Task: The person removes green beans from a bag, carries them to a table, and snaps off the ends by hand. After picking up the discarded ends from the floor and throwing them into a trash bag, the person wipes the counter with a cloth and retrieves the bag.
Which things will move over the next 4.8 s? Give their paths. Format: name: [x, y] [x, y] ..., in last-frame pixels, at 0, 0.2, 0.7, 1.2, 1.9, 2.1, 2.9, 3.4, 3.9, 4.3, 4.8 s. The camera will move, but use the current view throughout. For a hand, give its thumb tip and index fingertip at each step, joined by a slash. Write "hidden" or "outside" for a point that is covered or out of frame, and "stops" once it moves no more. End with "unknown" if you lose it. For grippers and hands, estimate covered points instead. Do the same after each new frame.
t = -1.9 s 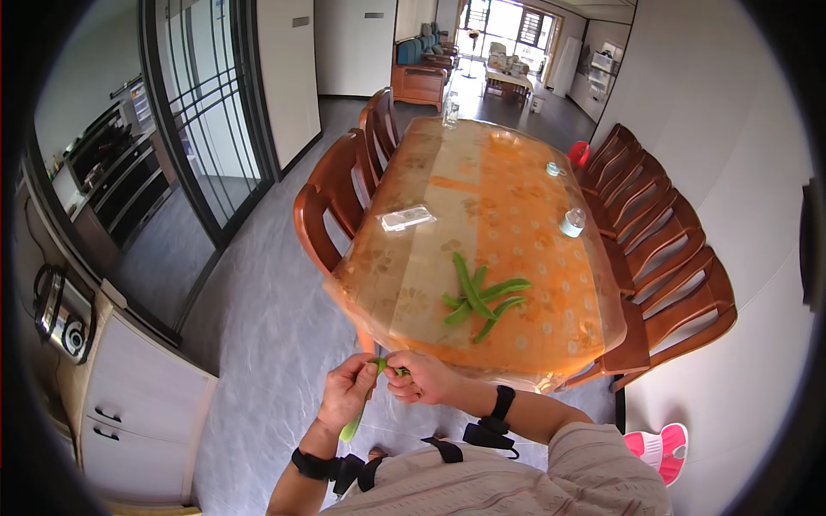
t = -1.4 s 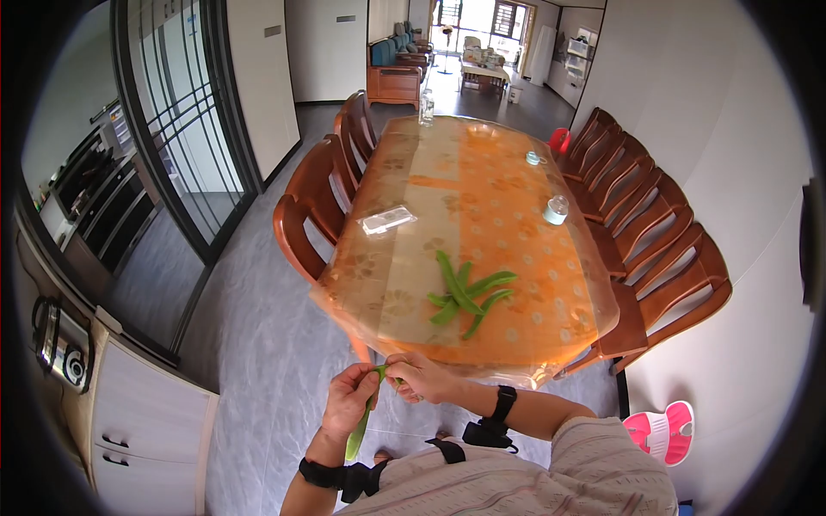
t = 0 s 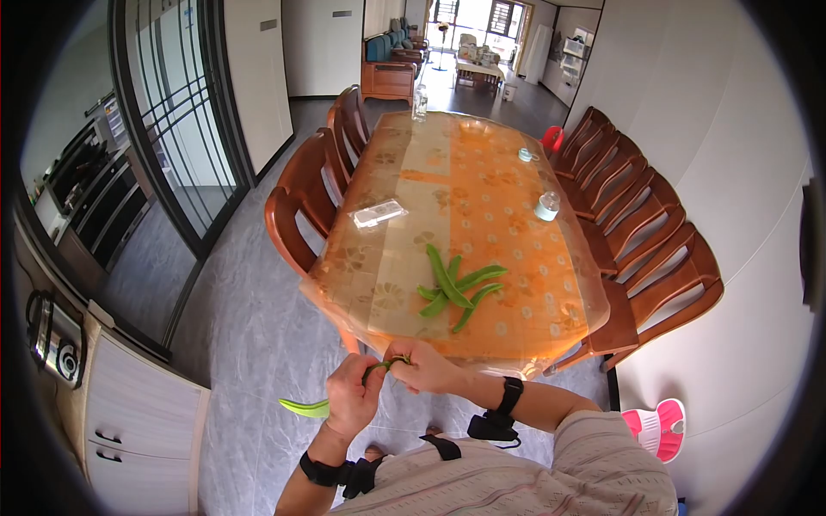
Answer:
long green bean pod: [336, 401] [337, 398] [363, 399] [376, 387] [410, 379] [374, 345] [466, 295] [465, 306] [442, 311] [332, 326] [231, 348]
bunch of green bean pods: [454, 288] [454, 288] [454, 288] [454, 288] [454, 288] [454, 288] [467, 283] [473, 285] [454, 286] [341, 302] [241, 336]
handful of bean ends and strings: hidden hidden hidden hidden [469, 374] [498, 380] [570, 392] [565, 379] [530, 360] hidden hidden
left hand: [382, 368]/[377, 366] [385, 365]/[382, 364] [387, 363]/[395, 366] [398, 387]/[398, 375] [428, 363]/[429, 361] [348, 296]/[362, 297] [467, 267]/[439, 257] [475, 315]/[456, 273] [446, 312]/[430, 275] [336, 327]/[324, 294] [233, 355]/[231, 331]
right hand: [392, 368]/[387, 368] [393, 372]/[391, 371] [405, 363]/[407, 370] [409, 380]/[422, 392] [449, 360]/[462, 377] [478, 381]/[490, 391] [561, 378]/[566, 388] [555, 366]/[561, 376] [519, 350]/[528, 358] [456, 302]/[456, 310] [423, 283]/[431, 286]

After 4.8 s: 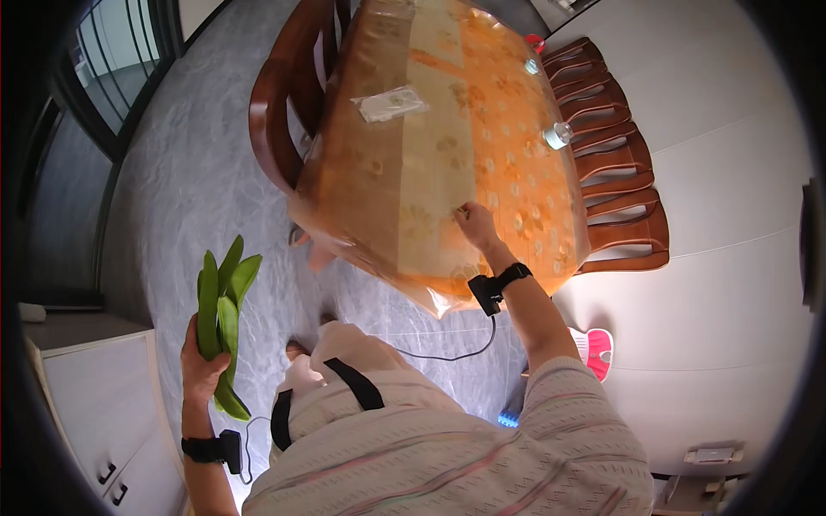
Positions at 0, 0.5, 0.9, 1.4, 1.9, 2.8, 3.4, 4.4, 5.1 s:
long green bean pod: [217, 342] [195, 303] [148, 267] [73, 234] [50, 223] hidden hidden hidden hidden
bunch of green bean pods: [222, 316] [199, 275] [147, 242] [66, 210] [41, 194] hidden hidden hidden hidden
left hand: [226, 356]/[203, 311] [207, 317]/[184, 277] [155, 281]/[144, 247] [75, 245]/[72, 222] [52, 224]/[47, 221] unknown
right hand: [455, 210]/[460, 213] [449, 208]/[446, 212] [408, 231]/[419, 232] [175, 199]/[185, 204] [117, 100]/[123, 101] unknown

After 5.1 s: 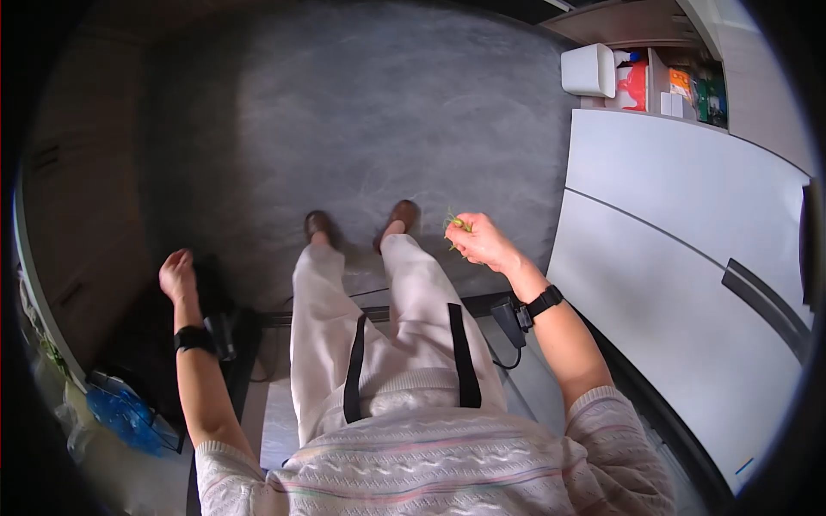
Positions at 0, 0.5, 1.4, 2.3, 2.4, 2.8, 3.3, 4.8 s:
handful of bean ends and strings: [457, 228] [437, 217] [461, 204] [458, 202] [453, 203] [439, 206] [418, 213] [314, 182]
small pale scrap: hidden hidden [454, 164] [424, 166] hidden hidden hidden hidden
left hand: [185, 251]/[186, 249] [333, 178]/[331, 177] [421, 119]/[423, 113] [422, 171]/[422, 172] [404, 178]/[403, 180] [318, 196]/[319, 196] [315, 193]/[315, 196] [252, 187]/[254, 188]
right hand: [448, 232]/[453, 238] [425, 215]/[428, 221] [454, 199]/[453, 206] [450, 201]/[450, 206] [447, 201]/[448, 205] [430, 208]/[431, 211] [410, 217]/[412, 220] [309, 190]/[311, 194]

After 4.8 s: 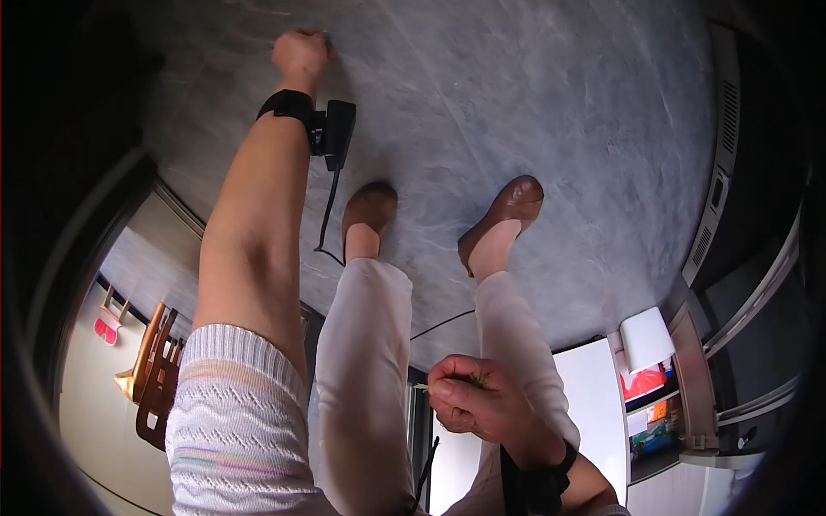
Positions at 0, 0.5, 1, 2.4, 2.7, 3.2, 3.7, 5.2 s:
handful of bean ends and strings: [465, 382] [475, 383] [488, 383] [428, 385] outside hidden hidden hidden
left hand: [318, 36]/[321, 38] [366, 51]/[362, 50] [454, 86]/[453, 84] [280, 242]/[279, 240] [207, 419]/[209, 414] unknown
right hand: [439, 385]/[432, 390] [450, 388]/[443, 392] [460, 386]/[454, 394] [404, 399]/[408, 402] outside unknown

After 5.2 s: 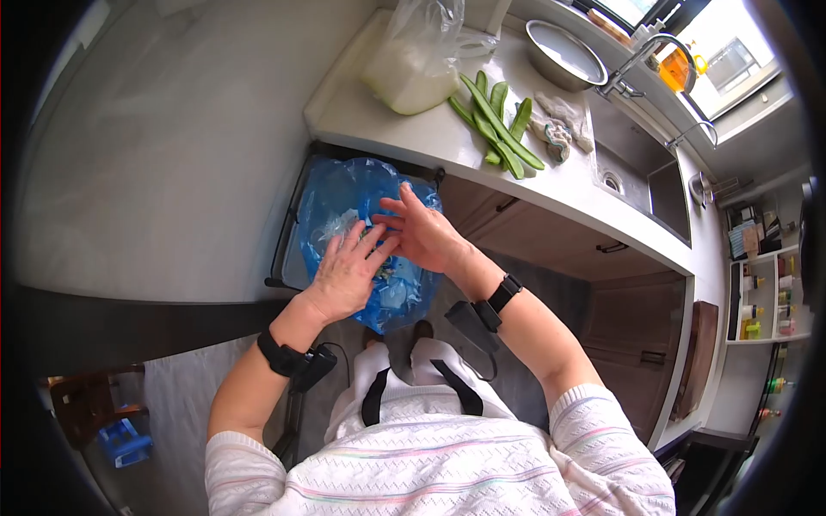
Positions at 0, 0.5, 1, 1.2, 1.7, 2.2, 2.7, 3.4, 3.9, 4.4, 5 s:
long green bean pod: [497, 126] [497, 126] [497, 126] [497, 126] [497, 126] [501, 119] [480, 98] [508, 105] [503, 116] hidden hidden
bunch of green bean pods: [494, 124] [494, 124] [494, 124] [494, 124] [494, 124] [495, 119] [472, 101] [489, 104] [483, 114] stops
dishcloth with blue-green edging: [552, 135] [552, 135] [552, 135] [552, 135] [599, 174] [589, 155] [589, 135] [679, 243] [650, 266] [485, 355] hidden
left hand: [368, 277]/[390, 239] [357, 269]/[357, 260] [353, 242]/[347, 234] [342, 228]/[341, 214] [543, 195]/[546, 184] [555, 167]/[550, 149] [516, 154]/[509, 127] [531, 158]/[535, 131] [509, 318]/[511, 304] [339, 468]/[332, 460] [237, 477]/[232, 472]
right hand: [404, 187]/[380, 206] [388, 215]/[375, 219] [481, 206]/[471, 198] [554, 153]/[551, 141] [600, 193]/[598, 177] [588, 174]/[584, 157] [582, 148]/[577, 135] [674, 250]/[674, 244] [617, 181]/[616, 172] [368, 387]/[359, 375] [149, 403]/[152, 404]

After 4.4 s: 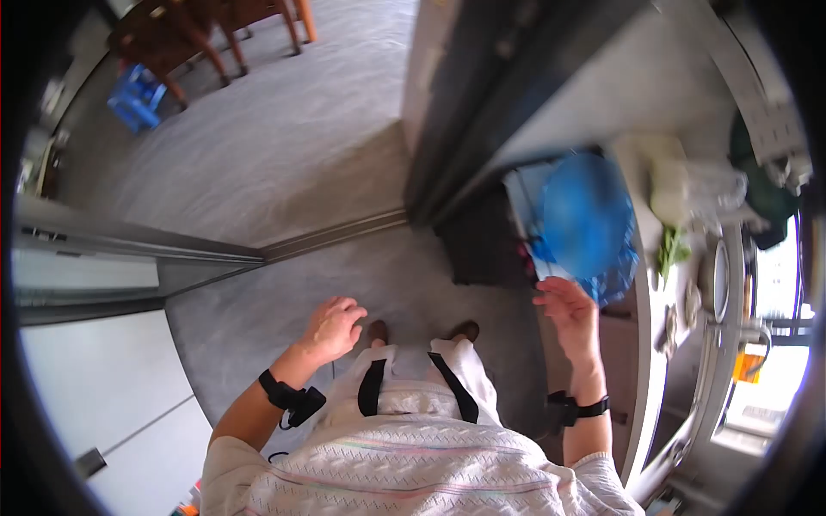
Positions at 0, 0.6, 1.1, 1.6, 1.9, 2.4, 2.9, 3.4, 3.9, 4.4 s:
left hand: [358, 329]/[363, 317] [228, 222]/[229, 214] [161, 147]/[160, 146] [135, 172]/[134, 172] [127, 193]/[128, 197] [79, 189]/[80, 190] [72, 193]/[72, 196] [60, 179]/[61, 179] [74, 123]/[75, 123] [96, 89]/[99, 87]
right hand: [549, 297]/[546, 283] [296, 77]/[294, 81] [163, 50]/[163, 54] [150, 26]/[151, 28] [110, 67]/[111, 69] [91, 88]/[92, 89] [74, 100]/[75, 101] [74, 99]/[76, 99] [87, 83]/[89, 84] [98, 70]/[99, 71]

